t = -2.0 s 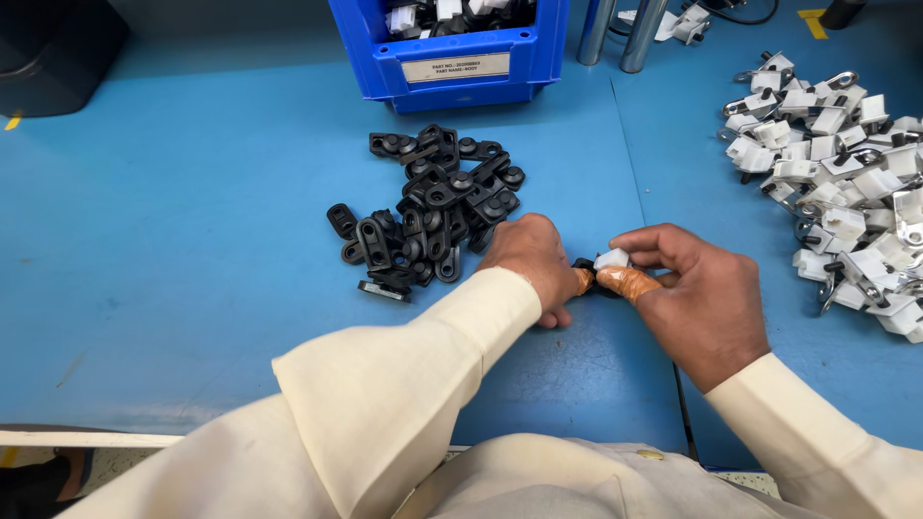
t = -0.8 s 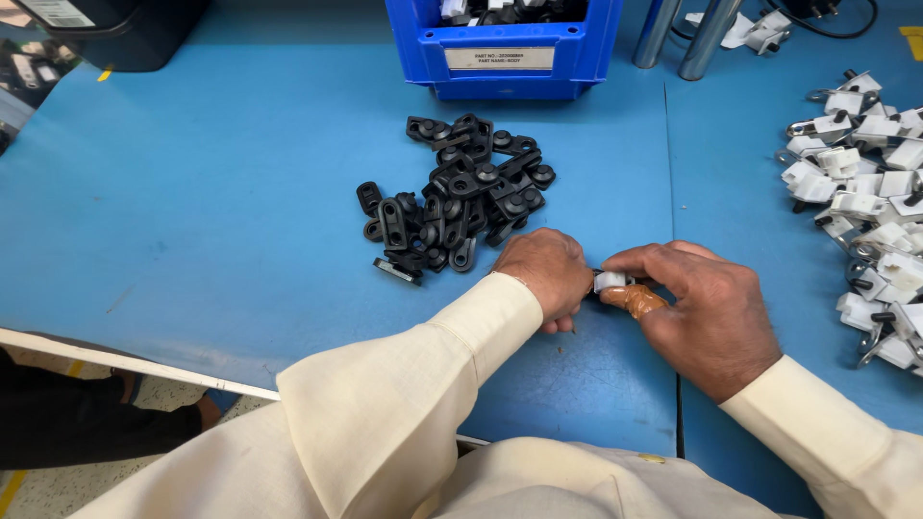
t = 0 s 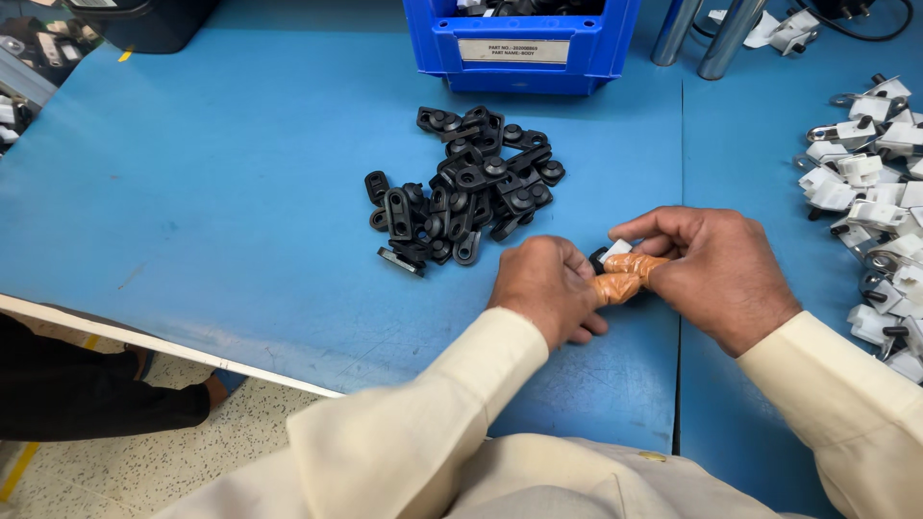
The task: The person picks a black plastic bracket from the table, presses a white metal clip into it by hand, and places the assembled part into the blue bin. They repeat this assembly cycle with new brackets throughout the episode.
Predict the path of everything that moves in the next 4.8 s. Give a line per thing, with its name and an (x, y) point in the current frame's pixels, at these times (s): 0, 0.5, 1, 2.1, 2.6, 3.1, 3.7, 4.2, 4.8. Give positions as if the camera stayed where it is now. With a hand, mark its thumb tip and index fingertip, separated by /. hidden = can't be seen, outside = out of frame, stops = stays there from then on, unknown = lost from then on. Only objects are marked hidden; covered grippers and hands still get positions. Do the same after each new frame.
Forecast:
black plastic bracket: (620, 288) (621, 282) (619, 288) (616, 277) (588, 248) (563, 264) (556, 216) (553, 220) (550, 224)
white metal clip: (616, 254) (618, 250) (622, 247) (618, 260) (574, 231) (551, 245) (570, 205) (567, 212) (562, 215)
left hand: (596, 288)/(590, 283) (586, 274)/(592, 279) (598, 251)/(592, 255) (626, 254)/(626, 282) (558, 243)/(591, 261) (553, 267)/(558, 279) (566, 230)/(572, 240) (561, 241)/(565, 253) (561, 240)/(567, 255)
right hand: (629, 272)/(620, 239) (630, 256)/(616, 239) (622, 257)/(619, 228) (630, 240)/(622, 244) (620, 219)/(615, 253) (649, 168)/(634, 189) (594, 214)/(578, 225) (588, 217)/(576, 222) (579, 222)/(568, 239)

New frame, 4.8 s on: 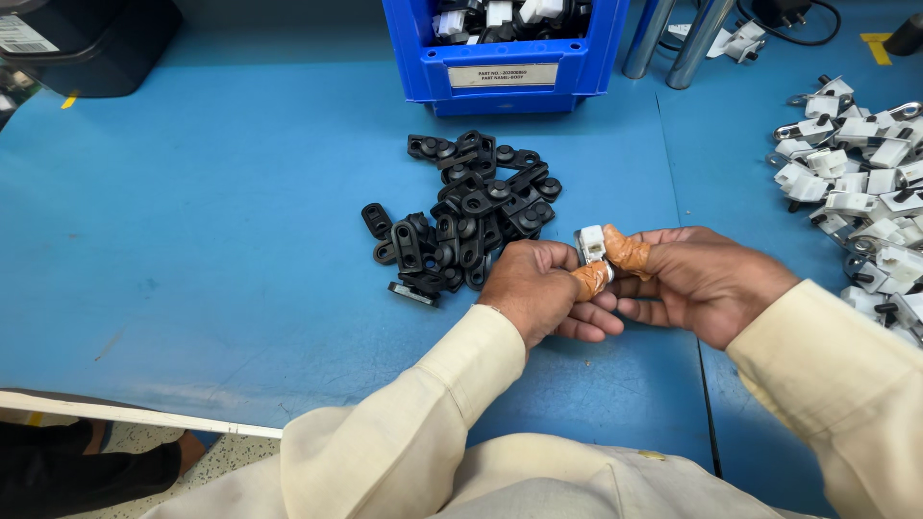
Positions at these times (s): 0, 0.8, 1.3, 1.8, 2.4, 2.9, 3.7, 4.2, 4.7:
black plastic bracket: (583, 252) (571, 257) (606, 295) (620, 255) (630, 247) (624, 252) (627, 272) (622, 276) (623, 281)
white metal clip: (593, 244) (582, 250) (606, 288) (619, 254) (628, 248) (635, 250) (640, 270) (629, 284) (631, 287)
left hand: (598, 268)/(604, 280) (589, 270)/(601, 282) (583, 281)/(585, 262) (598, 261)/(598, 263) (611, 271)/(617, 282) (610, 283)/(632, 279) (644, 287)/(624, 288) (625, 311)/(618, 301) (619, 315)/(614, 288)
right hand: (609, 248)/(599, 264) (618, 270)/(601, 268) (607, 275)/(594, 273) (640, 260)/(627, 275) (646, 264)/(635, 277) (675, 288)/(645, 278) (669, 275)/(657, 268) (661, 293)/(656, 268) (660, 292)/(653, 275)

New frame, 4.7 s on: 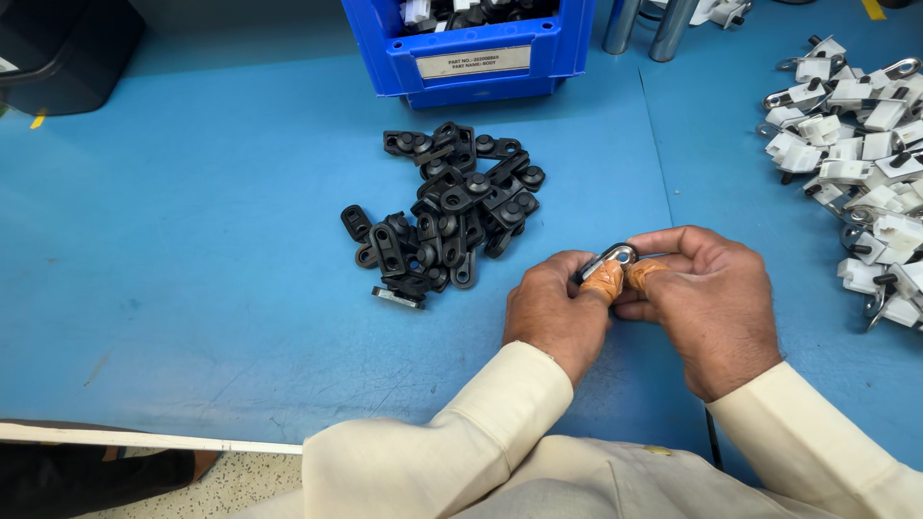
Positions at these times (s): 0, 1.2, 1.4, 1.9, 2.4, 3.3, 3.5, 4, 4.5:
black plastic bracket: (601, 259) (590, 280) (591, 279) (600, 279) (615, 281) (615, 286) (613, 283) (606, 268) (626, 260)
white metal clip: (609, 264) (598, 289) (594, 288) (597, 285) (603, 286) (603, 295) (601, 292) (617, 272) (634, 258)
left hand: (598, 290)/(594, 266) (603, 312)/(591, 273) (595, 309)/(584, 278) (599, 309)/(590, 282) (617, 309)/(591, 273) (618, 319)/(602, 273) (606, 315)/(597, 269) (591, 291)/(584, 274) (611, 287)/(612, 285)
right hand: (634, 267)/(628, 252) (624, 282)/(620, 274) (632, 293)/(609, 270) (616, 277)/(609, 279) (706, 203)/(702, 213) (847, 173)/(858, 183) (837, 166)/(822, 176) (682, 256)/(657, 258) (664, 263)/(648, 255)

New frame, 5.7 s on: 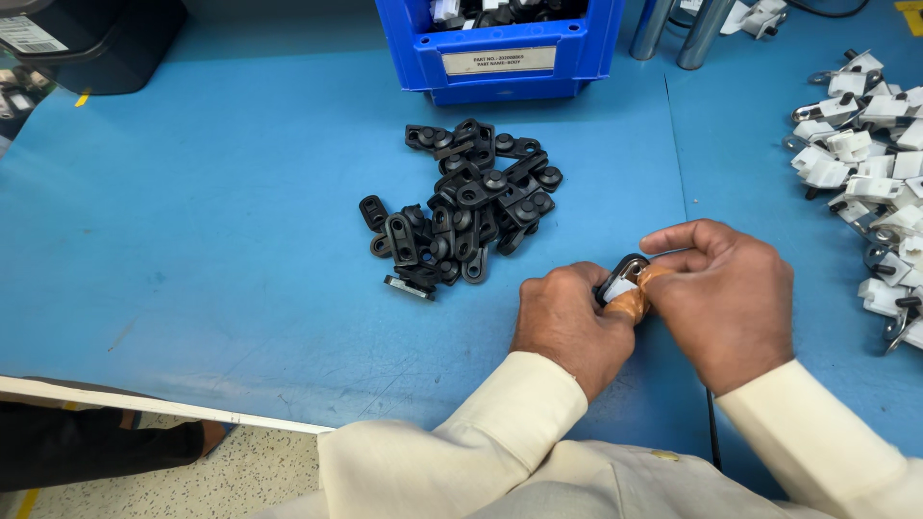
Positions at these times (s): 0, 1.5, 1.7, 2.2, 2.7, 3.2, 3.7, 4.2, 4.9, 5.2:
black plastic bracket: (617, 272) (627, 282) (641, 288) (644, 288) (642, 275) (631, 277) (629, 277) (644, 282) hidden hidden
white metal clip: (620, 287) (617, 291) (635, 303) (640, 299) (634, 280) (624, 286) (616, 289) (623, 296) hidden hidden
left hand: (625, 307)/(616, 297) (624, 311)/(618, 284) (640, 322)/(625, 275) (629, 320)/(634, 294) (646, 299)/(629, 267) (619, 311)/(614, 272) (624, 309)/(616, 264) (664, 243)/(650, 217) (887, 242)/outside (879, 247)/outside
right hand: (658, 277)/(652, 251) (680, 286)/(656, 281) (655, 303)/(645, 284) (667, 309)/(650, 279) (685, 278)/(679, 266) (899, 217)/(839, 247) (919, 197)/(922, 212) outside/(844, 187) outside/(806, 133) outside/(810, 155)

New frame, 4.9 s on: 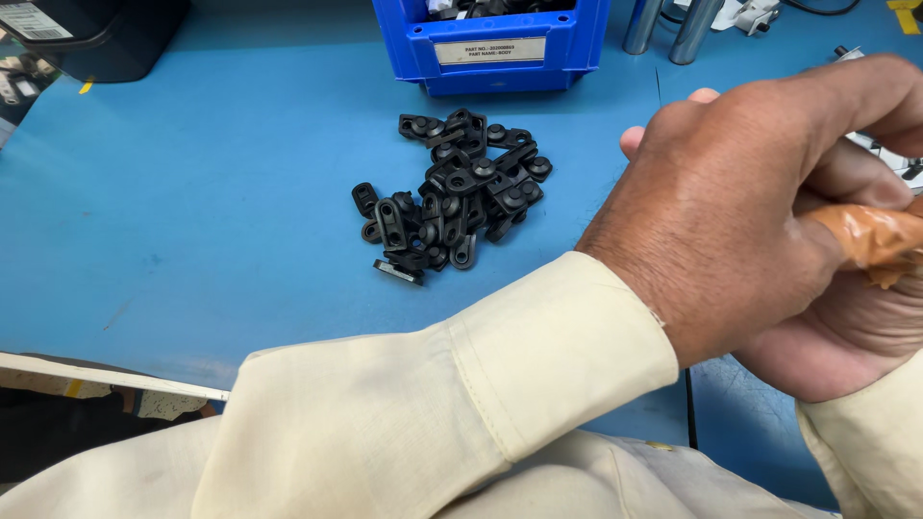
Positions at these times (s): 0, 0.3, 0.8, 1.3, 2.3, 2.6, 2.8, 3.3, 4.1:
left hand: (840, 224)/(917, 144) (835, 230)/outside (794, 245)/(813, 107) (730, 233)/(727, 143) (620, 144)/(661, 212) (624, 168)/(653, 186) (648, 198)/(660, 202) (649, 217)/(655, 223) (538, 288)/(523, 235)
right hand: (903, 189)/(758, 115) (898, 196)/(760, 135) (751, 201)/(687, 187) (718, 227)/(654, 228) (790, 182)/(767, 194) (788, 169)/(748, 173) (792, 159)/(763, 192) (856, 151)/(838, 154) (633, 282)/(630, 254)

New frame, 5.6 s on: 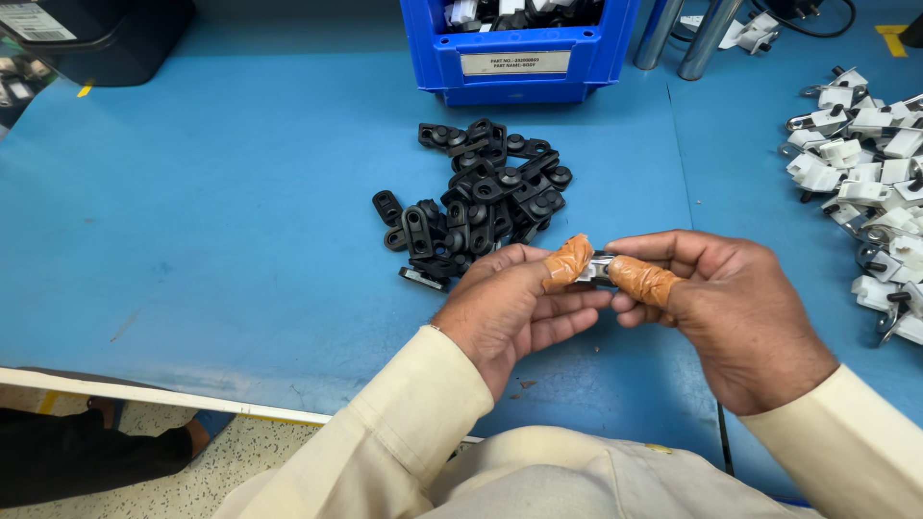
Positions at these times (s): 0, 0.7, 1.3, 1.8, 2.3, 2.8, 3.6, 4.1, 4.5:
black plastic bracket: (597, 280) (610, 253) (603, 279) (610, 304) (626, 317) (609, 314) (626, 317) (620, 307) (626, 293)
white metal clip: (596, 268) (616, 255) (609, 284) (613, 299) (631, 314) (614, 317) (620, 324) (614, 310) (621, 300)
left hand: (571, 257)/(568, 259) (594, 271)/(595, 276) (611, 304)/(604, 295) (591, 311)/(603, 311) (596, 322)/(617, 317) (612, 330)/(616, 309) (644, 354)/(623, 317) (616, 332)/(607, 299) (625, 321)/(628, 292)
right hand: (625, 270)/(610, 256) (641, 271)/(612, 271) (644, 281)/(633, 274) (646, 308)/(630, 295) (660, 307)/(642, 311) (661, 317)/(643, 314) (675, 336)/(640, 328) (671, 310)/(654, 308) (673, 328)/(648, 301)

